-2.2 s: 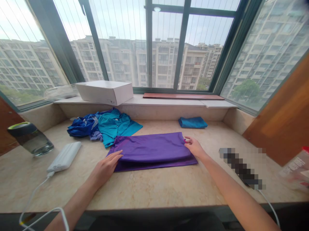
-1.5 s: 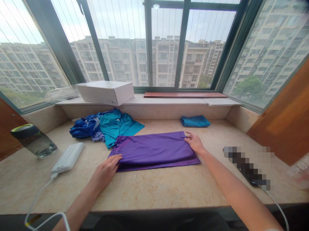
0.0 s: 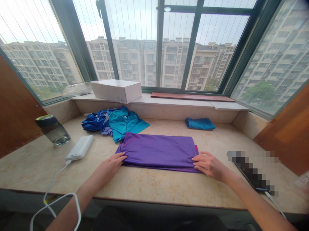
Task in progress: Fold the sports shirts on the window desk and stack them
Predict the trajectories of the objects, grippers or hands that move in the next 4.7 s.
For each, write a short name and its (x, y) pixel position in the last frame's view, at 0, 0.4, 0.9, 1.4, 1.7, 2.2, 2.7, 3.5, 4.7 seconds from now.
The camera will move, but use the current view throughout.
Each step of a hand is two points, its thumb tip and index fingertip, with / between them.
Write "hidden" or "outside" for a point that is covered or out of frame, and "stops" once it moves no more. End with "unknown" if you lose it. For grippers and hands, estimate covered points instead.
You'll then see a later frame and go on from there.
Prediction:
purple sports shirt: (158, 152) (173, 157) (161, 158) (159, 163) (161, 170) (173, 173) (165, 164) (163, 159) (173, 151)
left hand: (123, 161)/(129, 157) (151, 178)/(159, 175) (145, 195)/(148, 176) (139, 203)/(153, 193) (142, 209)/(152, 203) (153, 153)/(157, 151) (158, 148)/(161, 144) (159, 150)/(163, 144) (157, 144)/(162, 135)
right hand: (196, 166)/(193, 167) (183, 167)/(179, 168) (174, 158)/(165, 159) (188, 215)/(171, 191) (193, 206)/(179, 206) (192, 157)/(187, 160) (172, 164)/(167, 156) (173, 172)/(170, 173) (184, 146)/(181, 137)

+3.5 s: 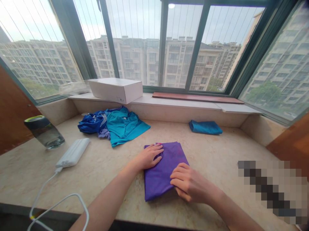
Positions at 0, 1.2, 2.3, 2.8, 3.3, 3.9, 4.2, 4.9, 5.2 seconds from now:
purple sports shirt: (165, 169) (177, 161) (166, 148) (176, 148) (177, 164) (177, 173) (175, 173) (173, 172) (168, 173)
left hand: (161, 158)/(165, 151) (158, 151)/(164, 141) (166, 161)/(169, 153) (169, 155)/(170, 153) (163, 143)/(168, 142) (169, 153)/(172, 146) (166, 151)/(170, 143) (169, 153)/(165, 146) (163, 149)/(162, 142)
right hand: (176, 188)/(173, 188) (189, 155)/(185, 144) (175, 157)/(174, 149) (182, 149)/(187, 138) (189, 147)/(192, 134) (177, 154)/(181, 141) (171, 158)/(174, 141) (178, 150)/(175, 141) (166, 168)/(163, 152)

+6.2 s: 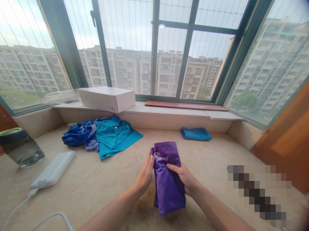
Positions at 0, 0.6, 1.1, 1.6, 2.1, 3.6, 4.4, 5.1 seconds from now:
purple sports shirt: (168, 178) (200, 131) (195, 131) (194, 133) (194, 134) (208, 140) stops
turquoise printed sports shirt: (116, 136) (116, 136) (116, 136) (116, 136) (116, 136) (161, 163) (157, 165) (167, 183)
left hand: (153, 155)/(154, 148) (152, 155)/(160, 153) (150, 154)/(160, 152) (149, 155)/(163, 157) (150, 155)/(161, 158) (167, 187)/(169, 157) (144, 146)/(143, 145) (176, 169)/(176, 159)
right hand: (167, 164)/(163, 161) (198, 126)/(198, 127) (194, 129)/(194, 130) (182, 135)/(184, 130) (194, 130)/(194, 131) (183, 166)/(176, 162) (193, 120)/(192, 122) unknown

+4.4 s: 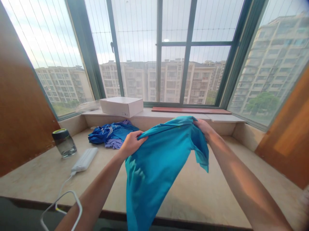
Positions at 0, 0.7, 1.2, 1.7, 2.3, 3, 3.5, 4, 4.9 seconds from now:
turquoise printed sports shirt: (162, 160) (170, 176) (164, 169) (157, 166) (155, 167) (158, 179) (167, 186) (167, 182) (169, 176)
left hand: (150, 139)/(149, 140) (175, 160)/(177, 154) (135, 137)/(131, 142) (148, 142)/(148, 139) (135, 177)/(142, 168) (145, 161)/(148, 158) unknown

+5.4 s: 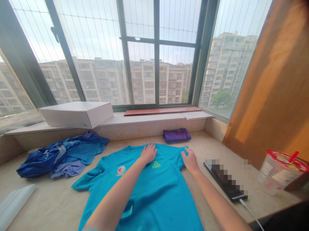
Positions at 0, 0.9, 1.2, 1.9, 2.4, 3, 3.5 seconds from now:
turquoise printed sports shirt: (147, 189) (142, 197) (138, 201) (139, 200) (141, 201) (145, 200) (143, 193)
left hand: (157, 151)/(156, 146) (135, 169)/(135, 161) (110, 167)/(112, 158) (99, 166)/(97, 167) (114, 156)/(113, 148) (131, 172)/(132, 166) (137, 164)/(134, 155)
right hand: (183, 151)/(184, 147) (150, 170)/(152, 160) (151, 171)/(151, 161) (153, 167)/(155, 158) unknown

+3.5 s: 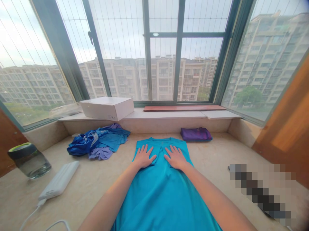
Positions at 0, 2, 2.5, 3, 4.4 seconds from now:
turquoise printed sports shirt: (162, 183) hidden hidden (162, 171) (163, 194)

